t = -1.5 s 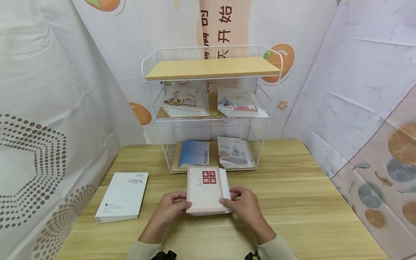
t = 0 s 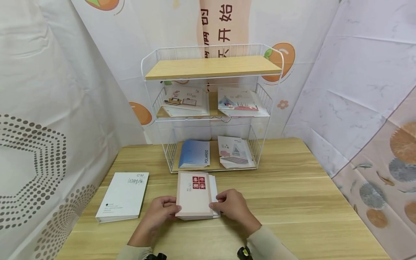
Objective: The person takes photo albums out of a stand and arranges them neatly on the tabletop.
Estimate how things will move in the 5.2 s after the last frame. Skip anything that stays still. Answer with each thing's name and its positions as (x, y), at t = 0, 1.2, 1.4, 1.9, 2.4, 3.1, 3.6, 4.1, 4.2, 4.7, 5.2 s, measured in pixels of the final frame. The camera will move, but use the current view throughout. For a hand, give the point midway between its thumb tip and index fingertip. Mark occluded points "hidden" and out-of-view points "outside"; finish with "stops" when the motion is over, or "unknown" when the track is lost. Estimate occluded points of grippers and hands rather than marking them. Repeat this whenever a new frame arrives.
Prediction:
beige album with red characters: (196, 194) (182, 195) (179, 196) (172, 196) (167, 195) (162, 193) stops
left hand: (178, 206) (162, 209) (159, 209) (151, 210) (144, 210) (138, 210) (137, 210) (138, 207) (139, 204) (148, 189) (158, 167)
right hand: (212, 204) (198, 205) (195, 205) (189, 203) (183, 202) (177, 203) (180, 203) (182, 201) (183, 201) (187, 192) (191, 172)

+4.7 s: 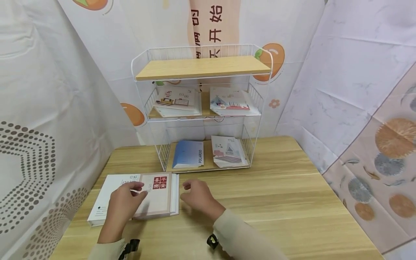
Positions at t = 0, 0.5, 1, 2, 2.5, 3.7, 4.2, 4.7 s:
left hand: (141, 190) (150, 168) (157, 148) (158, 124) (156, 115) (162, 110) (159, 109) (159, 111)
right hand: (181, 192) (184, 172) (191, 158) (190, 137) (194, 123) (192, 117) (193, 118) (196, 119)

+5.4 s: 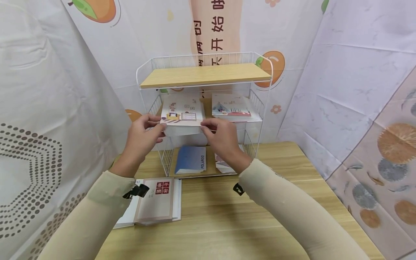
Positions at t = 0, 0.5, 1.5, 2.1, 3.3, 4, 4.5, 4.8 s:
white album with furniture illustration: (182, 113) (182, 116) (183, 124) (184, 131) (187, 150) (189, 166) (190, 175) (192, 181)
left hand: (161, 120) (160, 123) (163, 137) (164, 146) (166, 167) (169, 183) (171, 193) (172, 198)
right hand: (198, 125) (198, 129) (199, 132) (199, 142) (204, 164) (205, 179) (207, 188) (208, 193)

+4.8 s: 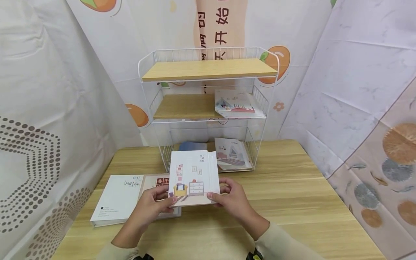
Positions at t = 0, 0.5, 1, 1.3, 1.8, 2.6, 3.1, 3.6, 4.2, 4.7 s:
white album with furniture illustration: (194, 178) (197, 187) (197, 191) (198, 191) (197, 194) stops
left hand: (173, 195) (177, 203) (179, 207) (180, 208) (180, 210) (179, 211) stops
right hand: (209, 190) (212, 198) (213, 202) (213, 203) (212, 207) (211, 206) (210, 207) (211, 209) (211, 207) (212, 205)

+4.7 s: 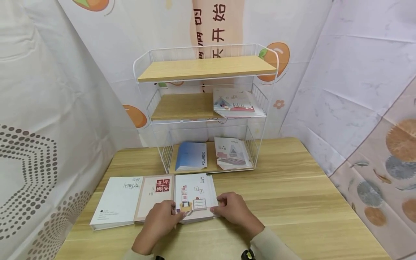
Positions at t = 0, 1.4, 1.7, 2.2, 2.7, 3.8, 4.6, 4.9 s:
left hand: (179, 215) (187, 189) (192, 179) (202, 157) (208, 139) (214, 113) (217, 109) (216, 109)
right hand: (213, 206) (224, 187) (230, 176) (241, 154) (255, 134) (261, 112) stops

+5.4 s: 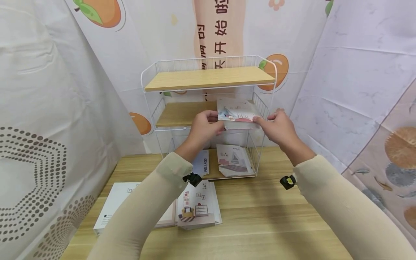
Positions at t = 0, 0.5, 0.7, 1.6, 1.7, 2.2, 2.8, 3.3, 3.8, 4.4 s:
white album with tent illustration: (239, 113) (239, 116) (239, 119) (241, 132) (241, 132) (241, 139) (241, 151) (240, 164) (238, 174) (239, 184)
left hand: (220, 118) (221, 119) (221, 123) (224, 143) (223, 144) (223, 151) (222, 167) (222, 178) (221, 189) (221, 199)
right hand: (261, 120) (259, 126) (260, 129) (261, 147) (261, 148) (262, 153) (262, 166) (261, 178) (259, 188) (257, 197)

